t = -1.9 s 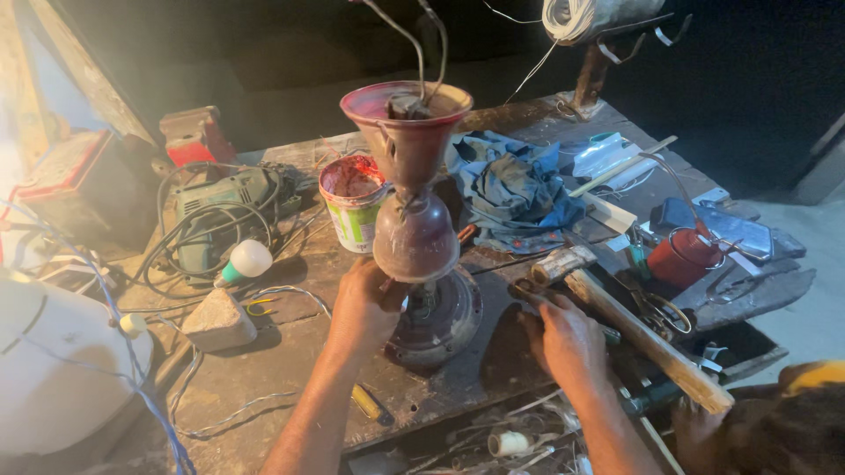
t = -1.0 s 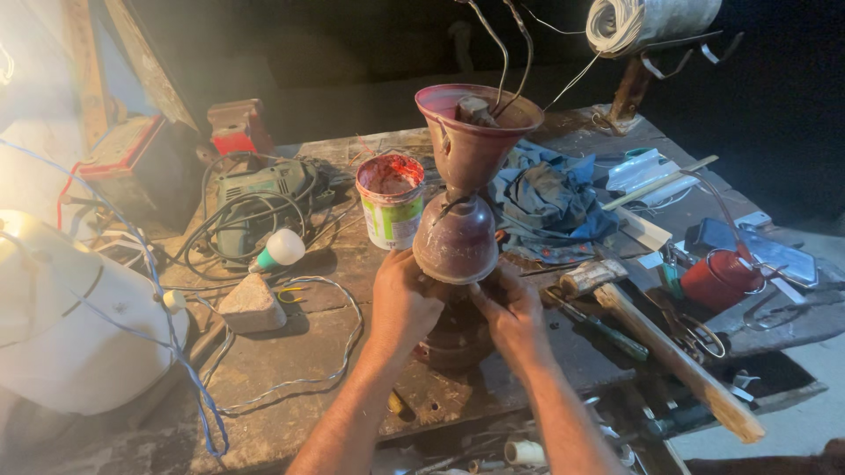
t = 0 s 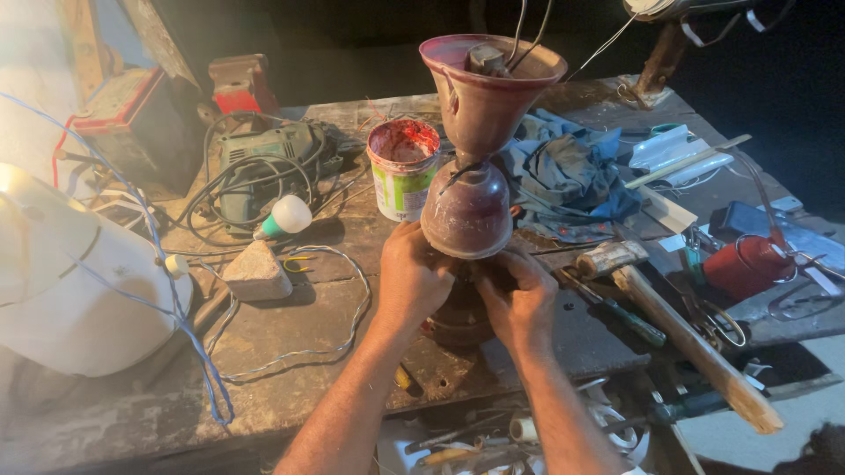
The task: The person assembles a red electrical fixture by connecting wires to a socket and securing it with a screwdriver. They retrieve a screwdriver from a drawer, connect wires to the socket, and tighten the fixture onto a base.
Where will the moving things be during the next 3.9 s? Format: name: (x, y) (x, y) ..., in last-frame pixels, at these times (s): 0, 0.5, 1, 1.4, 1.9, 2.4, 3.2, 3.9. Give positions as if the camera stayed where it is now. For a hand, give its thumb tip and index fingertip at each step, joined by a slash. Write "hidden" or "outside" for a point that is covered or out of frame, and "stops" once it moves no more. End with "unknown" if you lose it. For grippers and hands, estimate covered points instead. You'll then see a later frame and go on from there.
right hand: (481, 272)/(485, 257) (477, 270)/(481, 256) (478, 263)/(475, 249) (488, 273)/(492, 259) (578, 335)/(587, 324) (580, 303)/(584, 293) (482, 269)/(486, 259) (477, 264)/(481, 257)

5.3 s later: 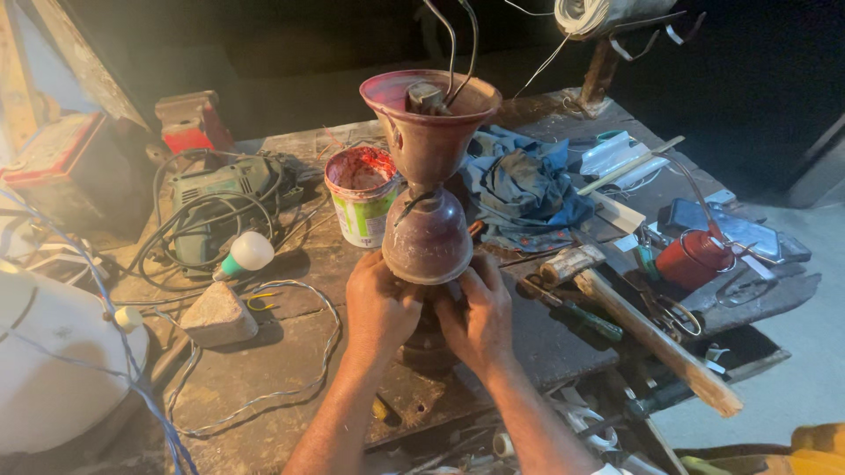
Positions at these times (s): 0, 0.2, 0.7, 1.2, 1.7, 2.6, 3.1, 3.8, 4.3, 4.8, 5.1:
left hand: (421, 276)/(422, 256) (424, 275)/(420, 258) (418, 268)/(416, 254) (418, 271)/(419, 252) (413, 273)/(409, 263) (416, 266)/(412, 252) (419, 272)/(416, 257) (410, 268)/(404, 258) (411, 263)/(410, 258) (414, 260)/(414, 248) (418, 261)/(417, 246)
right hand: (441, 283)/(444, 257) (445, 279)/(446, 261) (441, 286)/(437, 259) (441, 276)/(437, 249) (429, 290)/(439, 260) (418, 290)/(427, 252) (427, 294)/(431, 255) (429, 273)/(423, 253) (422, 276)/(422, 252) (427, 272)/(427, 247) (431, 276)/(438, 243)

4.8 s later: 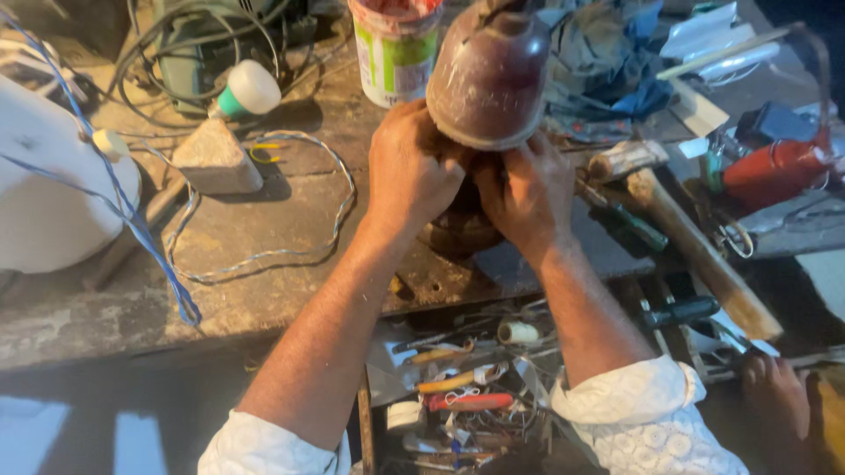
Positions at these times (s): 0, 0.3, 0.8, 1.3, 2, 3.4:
yellow-handled pliers: (450, 377) (450, 377) (450, 377) (450, 377) hidden (487, 387)
left hand: (465, 136)/(468, 120) (471, 138)/(473, 116) (466, 145)/(455, 135) (468, 165)/(452, 138) (484, 339)/(482, 323) (472, 414)/(458, 363)
right hand: (476, 157)/(484, 122) (481, 163)/(501, 118) (502, 188)/(513, 178) (465, 429)/(468, 404) (487, 387)/(497, 358) (656, 406)/(627, 356)

